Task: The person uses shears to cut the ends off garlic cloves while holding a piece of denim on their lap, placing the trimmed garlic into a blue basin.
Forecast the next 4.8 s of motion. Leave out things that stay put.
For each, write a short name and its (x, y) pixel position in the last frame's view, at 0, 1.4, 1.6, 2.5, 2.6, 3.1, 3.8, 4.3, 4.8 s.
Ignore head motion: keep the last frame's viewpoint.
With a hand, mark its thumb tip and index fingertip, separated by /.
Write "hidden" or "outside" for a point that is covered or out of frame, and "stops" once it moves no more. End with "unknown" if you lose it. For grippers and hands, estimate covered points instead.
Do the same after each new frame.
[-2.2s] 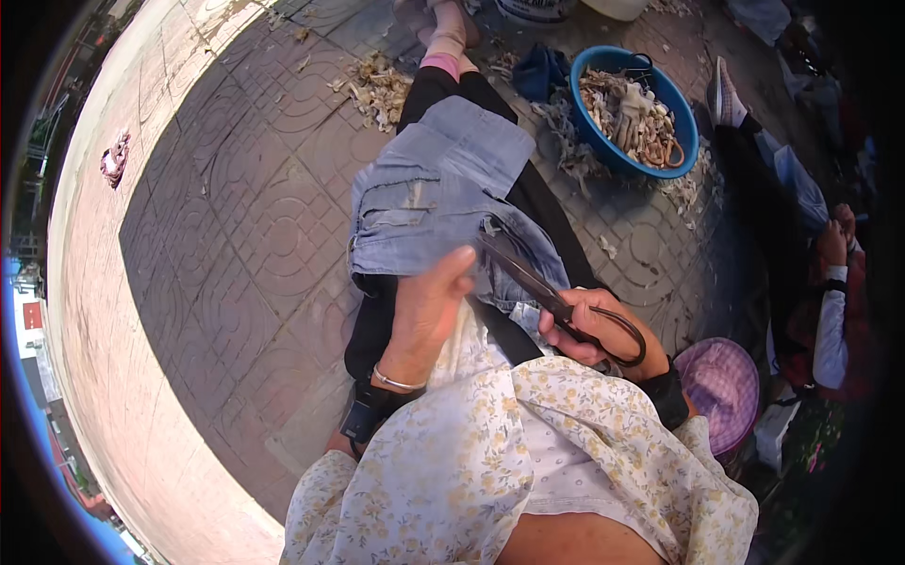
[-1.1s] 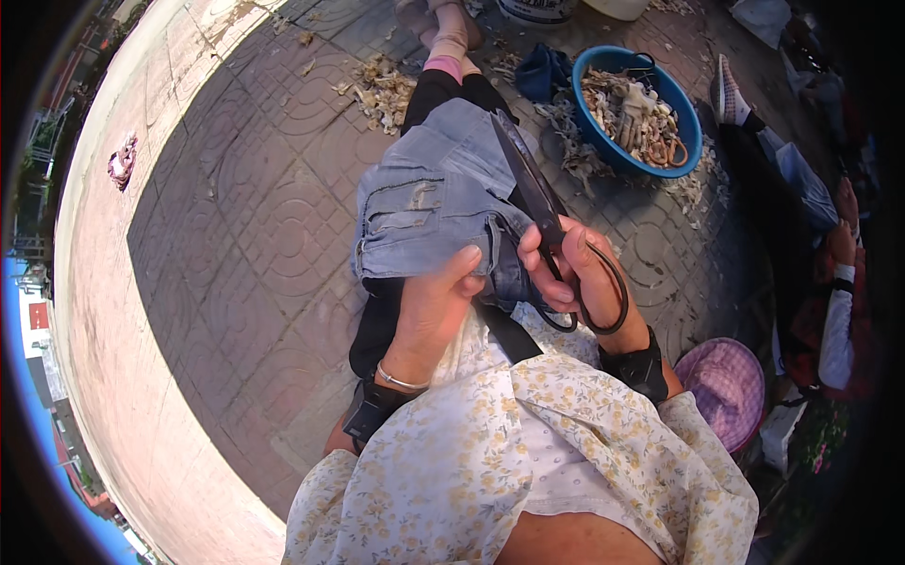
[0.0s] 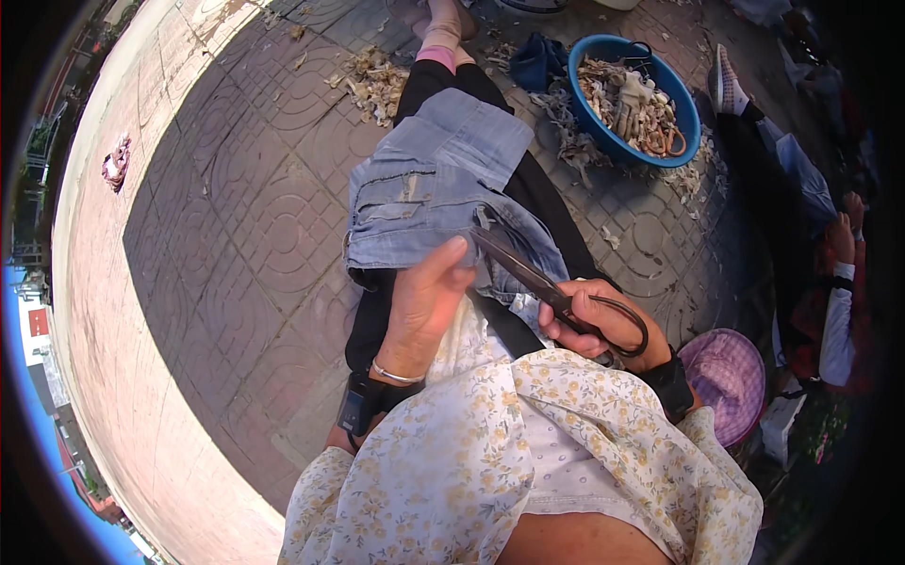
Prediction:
large black metal shears: (557, 298) (557, 300) (558, 301) (562, 221) (540, 256) (548, 299) stops
left hand: (453, 239)/(450, 242) (464, 241)/(460, 246) (458, 241)/(457, 245) (459, 241)/(463, 248) (453, 239)/(462, 248) (475, 244)/(481, 247) (467, 239)/(467, 243) stops
right hand: (585, 291)/(549, 327) (579, 297)/(551, 326) (581, 297)/(554, 329) (582, 221)/(542, 245) (560, 253)/(530, 281) (559, 302)/(544, 326) (570, 300)/(551, 325) (569, 300)/(551, 325) (561, 305)/(542, 323)

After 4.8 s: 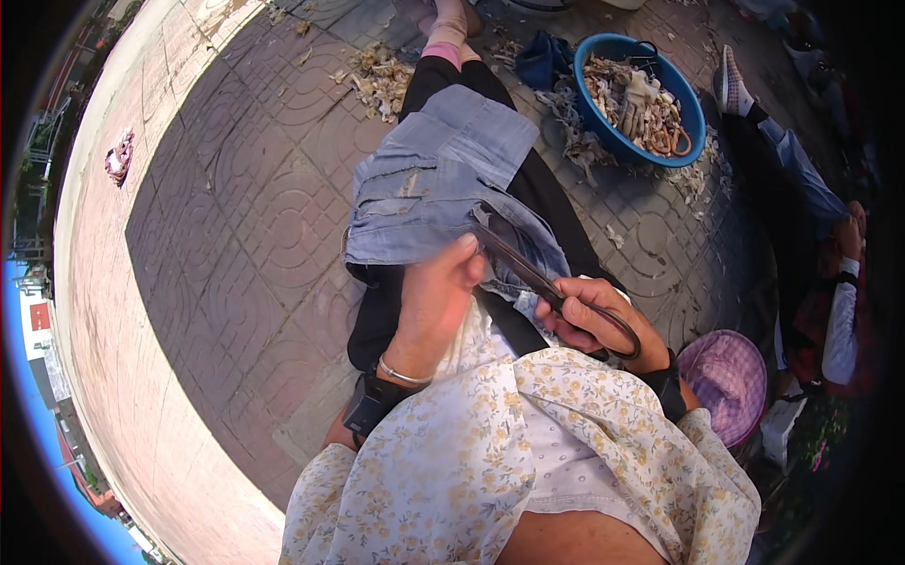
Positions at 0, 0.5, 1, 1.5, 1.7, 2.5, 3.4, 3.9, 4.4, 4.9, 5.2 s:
large black metal shears: (553, 297) (558, 297) (551, 298) (558, 252) (557, 274) (563, 300) (563, 301) (566, 299) (548, 299) (557, 304) (568, 302)
left hand: (467, 236)/(470, 241) (466, 236)/(467, 240) (466, 237)/(469, 239) (459, 242)/(462, 240) (453, 237)/(456, 234) (454, 237)/(464, 246) (454, 234)/(463, 250) (454, 236)/(465, 242) (477, 251)/(474, 262) (497, 266)/(469, 228) (495, 269)/(474, 233)
right hand: (566, 302)/(546, 320) (572, 300)/(551, 323) (561, 308)/(540, 317) (587, 251)/(542, 269) (575, 277)/(542, 294) (575, 308)/(554, 323) (568, 315)/(557, 324) (564, 318)/(563, 323) (547, 326)/(553, 326) (560, 322)/(563, 338) (569, 336)/(572, 320)

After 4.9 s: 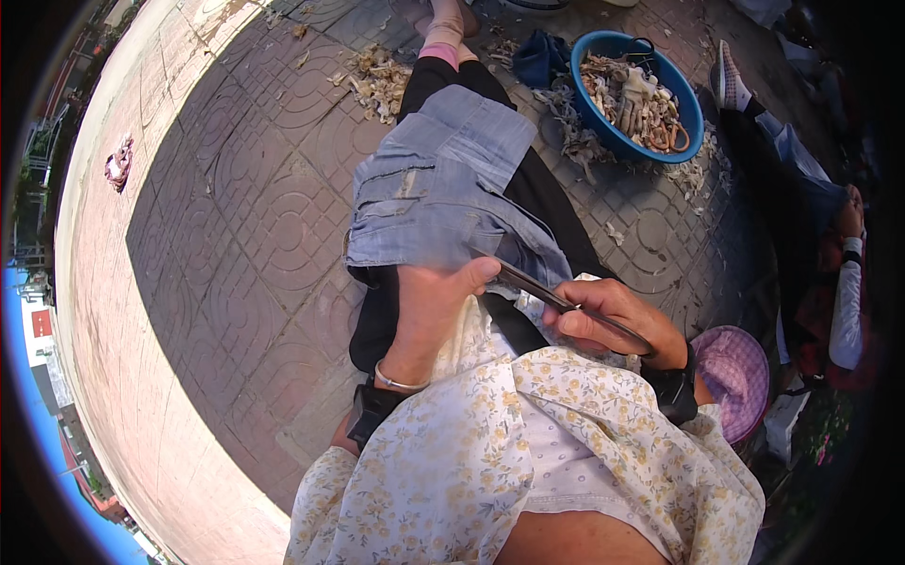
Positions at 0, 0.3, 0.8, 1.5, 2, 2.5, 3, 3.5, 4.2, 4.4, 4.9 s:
large black metal shears: (557, 301) (568, 299) (587, 287) (563, 302) (563, 301) (562, 299) (561, 298) (560, 298) (557, 297) stops
left hand: (496, 264)/(468, 227) (494, 268)/(473, 232) (463, 237)/(455, 222) stops
right hand: (560, 319)/(564, 335) (569, 333)/(572, 317) (588, 312)/(584, 311) (577, 310)/(558, 330) (577, 304)/(555, 327) (576, 302)/(554, 327) unknown

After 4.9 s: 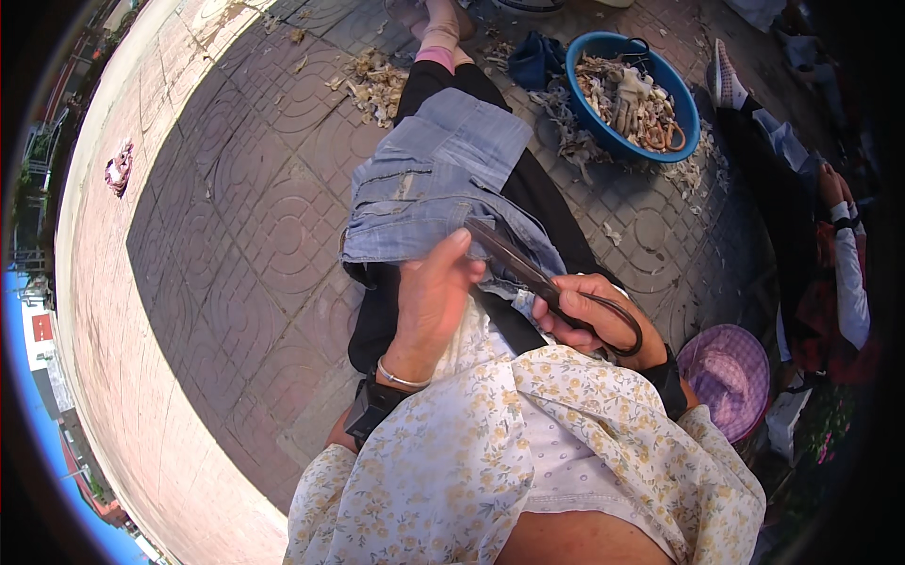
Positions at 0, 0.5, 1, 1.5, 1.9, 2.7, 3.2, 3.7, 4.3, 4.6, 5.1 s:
large black metal shears: (549, 292) (548, 293) (585, 259) (557, 299) (555, 299) (566, 262) (554, 299) (554, 300) (589, 206) (551, 263) (533, 270)
left hand: (461, 234)/(455, 226) (463, 233)/(454, 220) (462, 238)/(457, 221) (462, 238)/(456, 227) (463, 240)/(449, 220) (459, 240)/(448, 221) (458, 238)/(448, 223) (457, 241)/(445, 228) (475, 252)/(462, 230) (456, 241)/(441, 226) (448, 248)/(435, 232)
right hand: (566, 292)/(545, 323) (561, 294)/(541, 321) (606, 255)/(573, 279) (575, 303)/(555, 333) (574, 302)/(548, 330) (587, 259)/(556, 287) (574, 298)/(553, 334) (573, 297)/(551, 334) (594, 208)/(564, 226) (566, 264)/(540, 294) (541, 278)/(517, 307)

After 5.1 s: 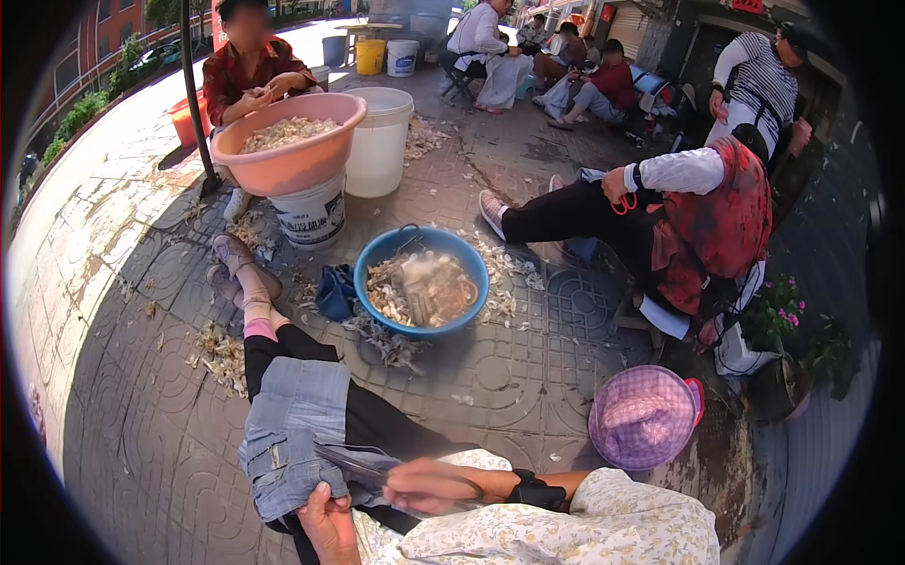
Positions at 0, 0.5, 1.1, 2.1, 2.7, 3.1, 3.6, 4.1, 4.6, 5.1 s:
light blue denim garment: (300, 439) (302, 431) (311, 427) (300, 421) (296, 420) (303, 422) (305, 422) (305, 422) (309, 425) (307, 431)
left hand: (326, 488)/(311, 480) (318, 474)/(327, 473) (308, 466)/(319, 467) (292, 461)/(309, 474) (292, 461)/(308, 476) (296, 461)/(312, 472) (299, 462)/(314, 473) (302, 463)/(317, 474) (306, 465)/(318, 473) (318, 472)/(329, 478)

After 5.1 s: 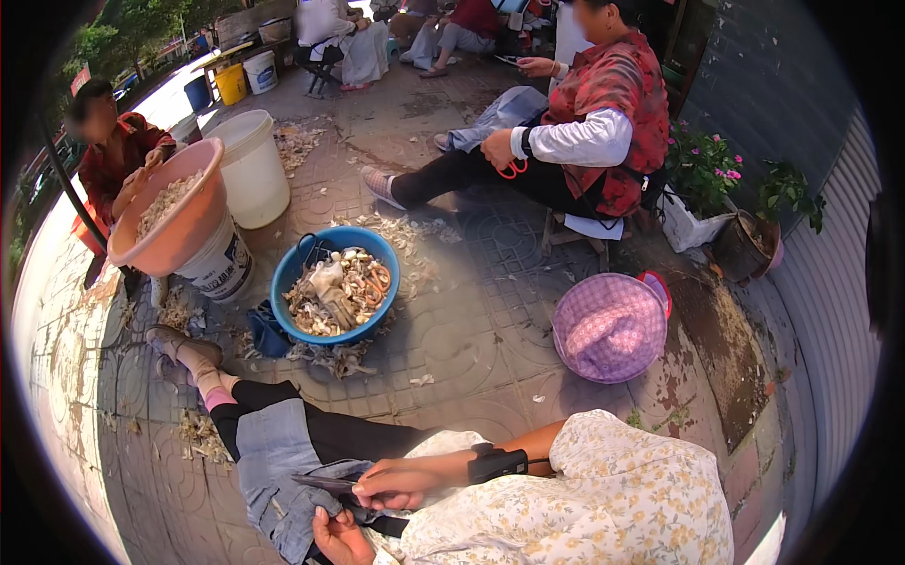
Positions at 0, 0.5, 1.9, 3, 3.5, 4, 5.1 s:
large black metal shears: (353, 487) (353, 486) (380, 344) (392, 353) (401, 360) (393, 330) (368, 477)
right hand: (360, 489)/(376, 507) (362, 487)/(375, 504) (376, 349)/(387, 359) (380, 354)/(389, 365) (395, 368)/(406, 371) (392, 341)/(398, 352) (376, 470)/(388, 493)

